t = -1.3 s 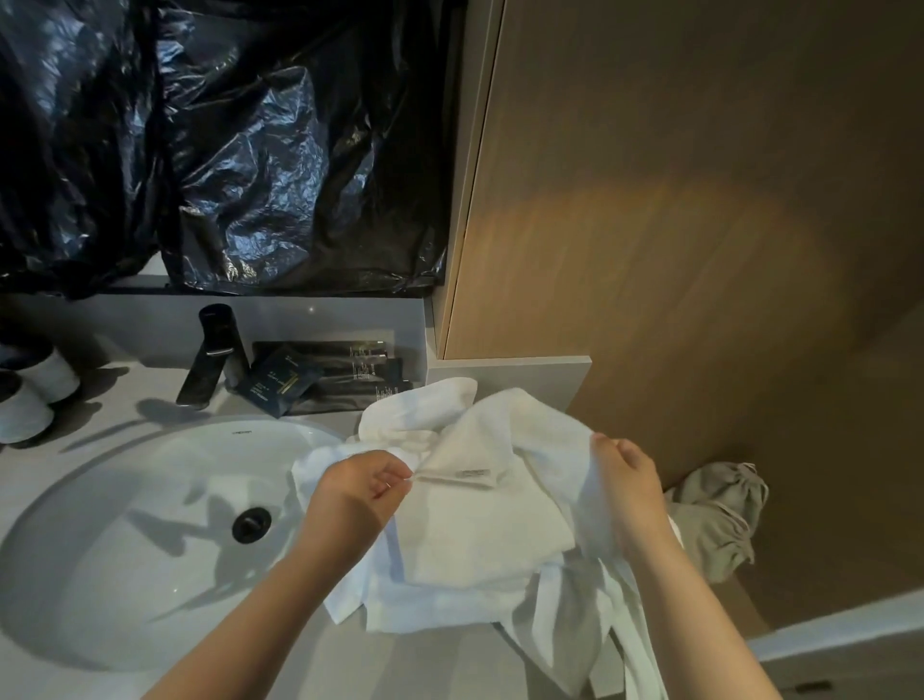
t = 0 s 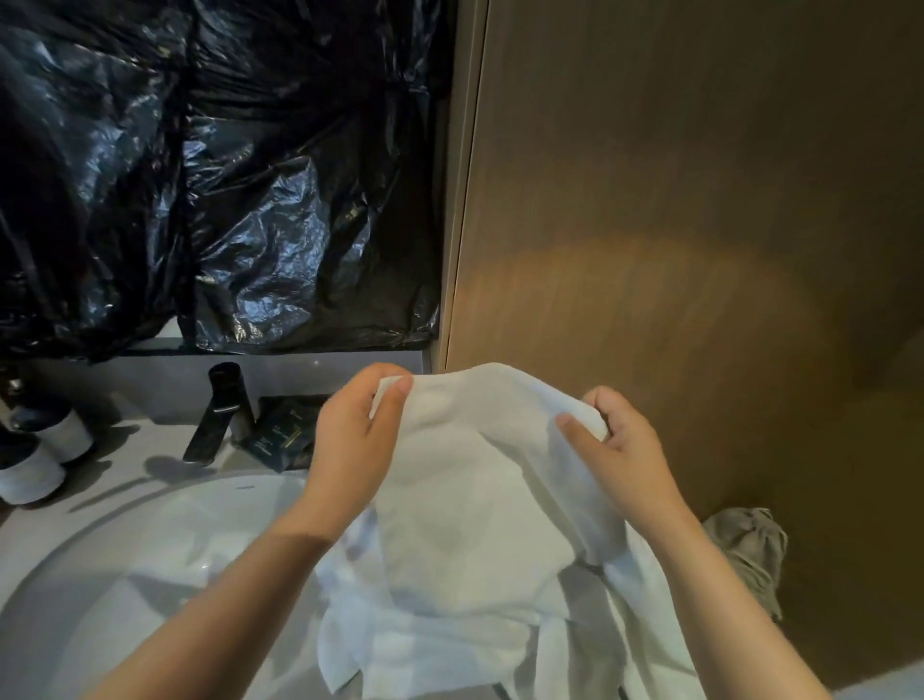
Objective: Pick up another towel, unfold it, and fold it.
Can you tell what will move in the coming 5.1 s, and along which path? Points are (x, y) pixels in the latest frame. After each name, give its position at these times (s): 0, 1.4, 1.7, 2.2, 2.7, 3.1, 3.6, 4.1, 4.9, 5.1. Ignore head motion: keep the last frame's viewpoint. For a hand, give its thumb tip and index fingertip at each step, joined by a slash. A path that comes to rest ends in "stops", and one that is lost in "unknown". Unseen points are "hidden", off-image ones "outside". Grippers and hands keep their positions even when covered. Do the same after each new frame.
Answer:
white towel: (491, 498) (530, 349) (527, 346) (493, 358) (534, 365) (538, 369) (538, 379) (555, 368) (540, 393) (539, 398)
left hand: (400, 378)/(415, 390) (494, 161)/(494, 105) (512, 175)/(513, 189) (429, 133)/(435, 144) (385, 149)/(400, 148) (512, 178)/(532, 134) (538, 202)/(536, 218) (440, 140)/(439, 155) (514, 243)/(544, 223) (503, 229)/(526, 233)
right hand: (563, 416)/(590, 436) (588, 149)/(588, 165) (563, 137)/(567, 153) (603, 230)/(622, 266) (654, 193)/(653, 215) (587, 182)/(590, 205) (575, 197)/(575, 217) (658, 204)/(655, 228) (581, 201)/(588, 220) (576, 200)/(588, 223)

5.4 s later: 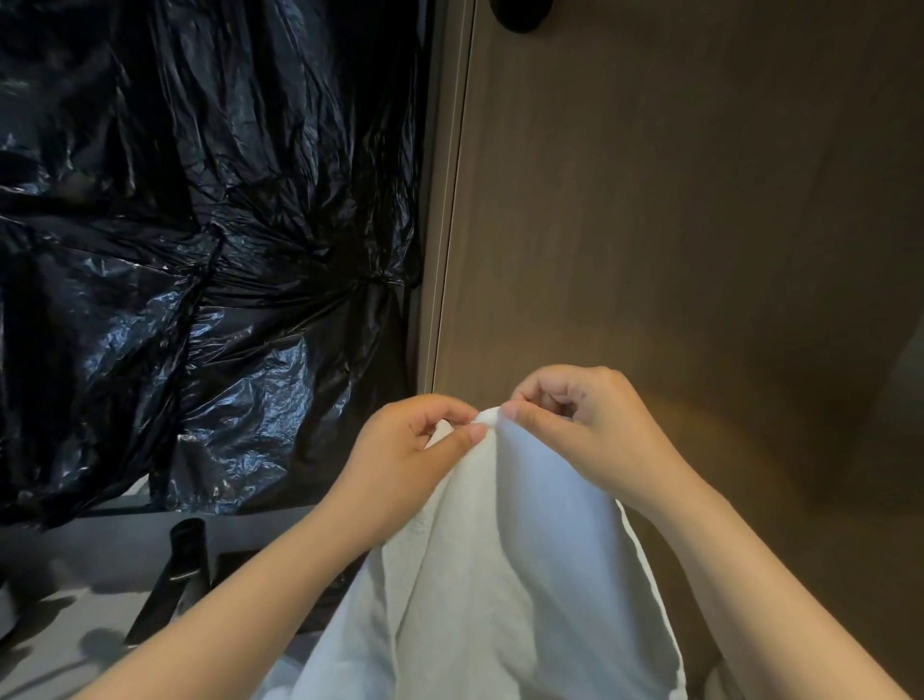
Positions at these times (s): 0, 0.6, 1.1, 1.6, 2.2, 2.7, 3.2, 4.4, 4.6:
white towel: (491, 577) (478, 561) (511, 628) (484, 681) outside outside outside (439, 559) (429, 562)
left hand: (480, 426)/(489, 426) (445, 393)/(452, 397) (469, 494)/(468, 478) (420, 597)/(429, 584) (461, 601)/(472, 585) (466, 627)/(472, 595) (470, 618)/(483, 586) (407, 356)/(428, 337) (393, 355)/(410, 340)
right hand: (504, 407)/(518, 424) (576, 423)/(569, 422) (560, 494)/(546, 506) (500, 575)/(485, 578) (490, 599)/(491, 602) (479, 608)/(480, 609) (481, 604)/(477, 611) (548, 472)/(547, 528) (537, 506)/(547, 559)

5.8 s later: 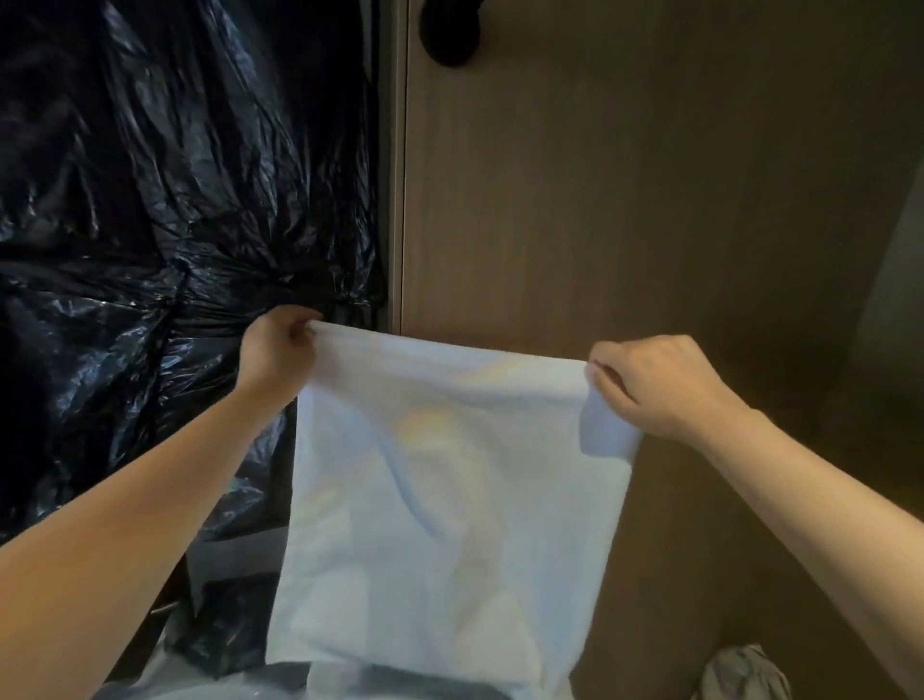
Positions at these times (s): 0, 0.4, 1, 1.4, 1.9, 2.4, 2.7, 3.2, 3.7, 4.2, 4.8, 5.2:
white towel: (455, 505) (464, 431) (465, 446) (463, 444) (463, 468) (454, 537) (475, 570) (467, 638) (469, 657) (480, 655) (490, 576) (505, 503)
left hand: (297, 328)/(312, 312) (294, 297)/(312, 282) (297, 293)/(316, 274) (301, 299)/(320, 281) (323, 303)/(335, 286) (440, 398)/(452, 384) (460, 457)/(461, 435) (435, 569)/(421, 547) (437, 591)/(444, 570) (463, 619)/(460, 621) (451, 530)/(449, 528) (438, 438)/(436, 438)
right hand: (586, 365)/(600, 381) (609, 307)/(611, 306) (608, 305)/(620, 312) (606, 314)/(628, 328) (610, 344)/(625, 347) (510, 418)/(505, 402) (492, 469)/(478, 482) (491, 521)/(484, 537) (472, 544)/(468, 560) (493, 528)/(489, 520) (511, 411)/(512, 401) (549, 308)/(553, 297)

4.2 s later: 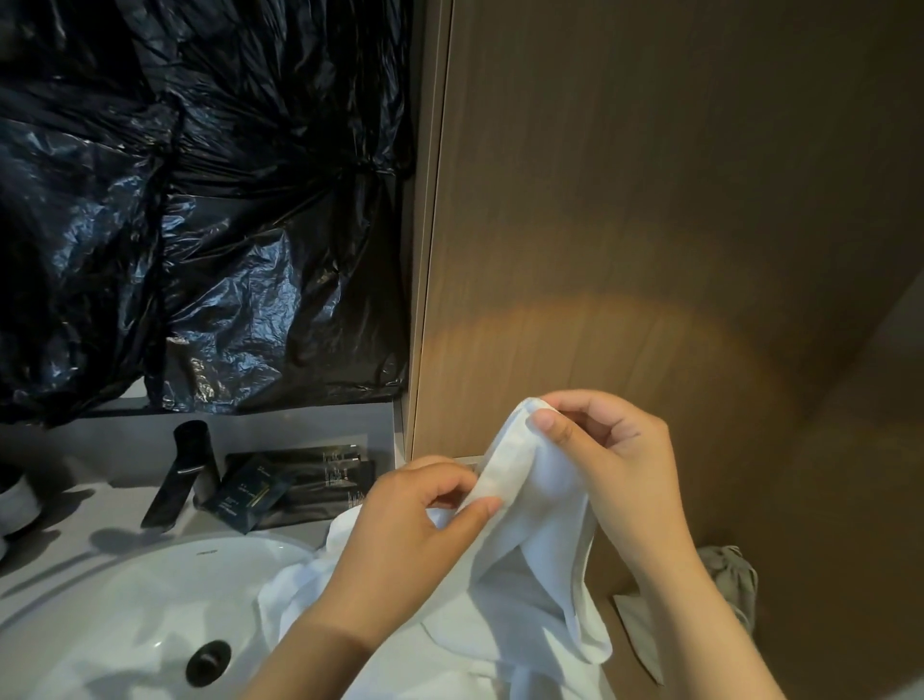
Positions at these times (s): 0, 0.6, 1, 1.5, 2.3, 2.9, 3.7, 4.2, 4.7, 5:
white towel: (513, 534) (532, 462) (557, 389) (589, 358) (561, 366) (571, 373) (516, 427) (500, 463) (464, 511) (466, 539)
left hand: (494, 500)/(491, 503) (490, 414)/(485, 414) (481, 316)/(479, 317) (465, 269)/(463, 272) (452, 292)/(437, 301) (419, 307)/(398, 327) (394, 299)/(393, 292) (453, 361)/(456, 361) (461, 453)/(455, 424) (435, 493)/(439, 499)
right hand: (536, 416)/(532, 407) (576, 286)/(580, 274) (643, 158)/(654, 139) (693, 25)/(698, 8) (695, 101)/(675, 99) (724, 140)/(705, 138) (709, 281)/(696, 280) (599, 337)/(597, 320) (500, 467)/(489, 475) (505, 484)/(497, 485)

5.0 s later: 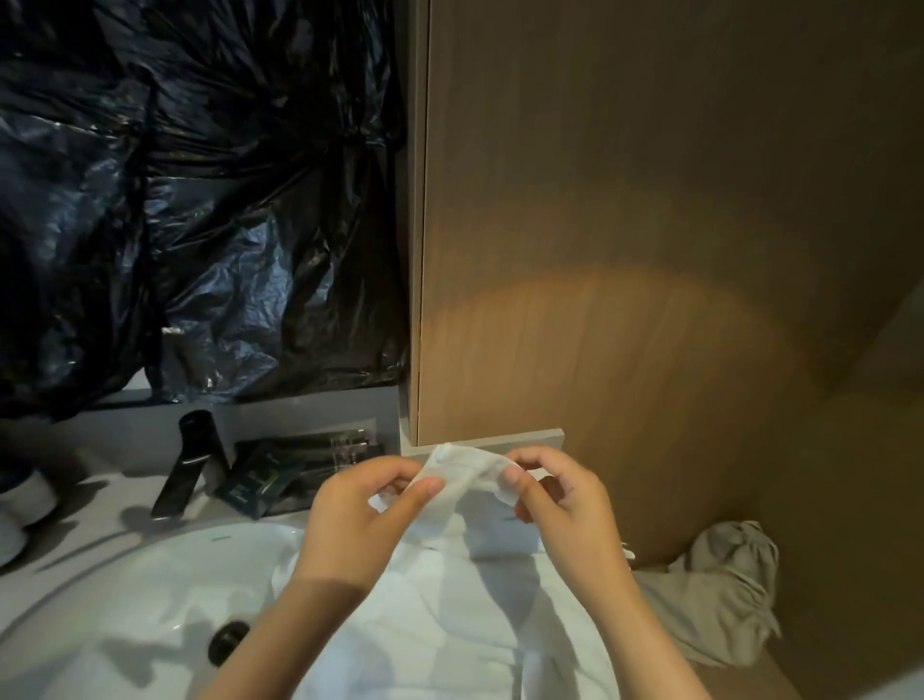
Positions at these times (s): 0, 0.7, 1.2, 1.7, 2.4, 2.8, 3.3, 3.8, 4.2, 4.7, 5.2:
white towel: (469, 527) (474, 550) (475, 543) (493, 524) (541, 408) (522, 441) (500, 474) (508, 464) (506, 470) (515, 472) (519, 462)
left hand: (436, 480)/(440, 487) (459, 502)/(457, 497) (459, 496)/(464, 491) (478, 508)/(473, 506) (459, 437)/(447, 420) (437, 508)/(420, 496) (434, 587)/(427, 578) (397, 533)/(392, 539) (416, 557)/(411, 553) (381, 546)/(362, 546) (378, 540)/(366, 559)
right hand: (510, 469)/(501, 471) (492, 480)/(487, 485) (492, 481)/(477, 468) (523, 450)/(513, 448) (623, 190)/(606, 206) (580, 258)/(567, 269) (557, 321)/(548, 330) (594, 325)/(586, 337) (588, 329)/(578, 339) (596, 326)/(587, 337) (599, 308)/(590, 315)

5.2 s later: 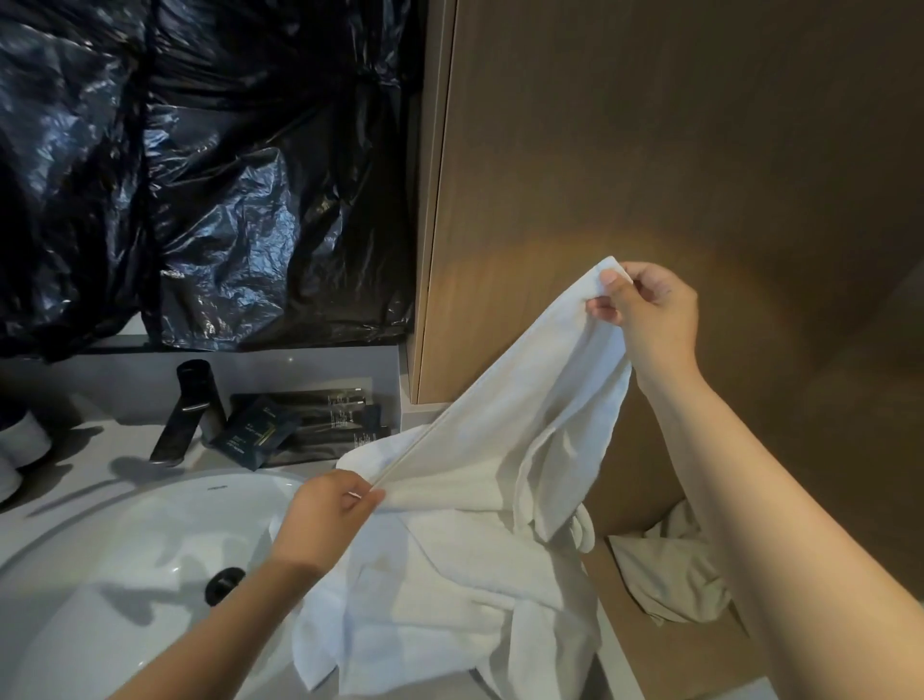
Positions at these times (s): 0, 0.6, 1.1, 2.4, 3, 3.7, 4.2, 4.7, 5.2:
white towel: (523, 419) (539, 301) (517, 306) (520, 375) (512, 400) (523, 435) (535, 459) (539, 463) (538, 454)
left hand: (379, 490)/(368, 507) (349, 145)/(346, 134) (339, 55)/(335, 78) (375, 189)/(374, 207) (437, 251)/(443, 270) (487, 346)/(492, 352) (491, 352)/(504, 363) (518, 377)/(522, 358) (490, 368)/(491, 351)
right hand: (612, 269)/(602, 276) (765, 124)/(751, 137) (746, 137)/(735, 184) (688, 240)/(700, 273) (637, 265)/(632, 255) (573, 337)/(547, 317) (545, 354)/(531, 365) (541, 352)/(529, 359) (586, 375)/(577, 367)

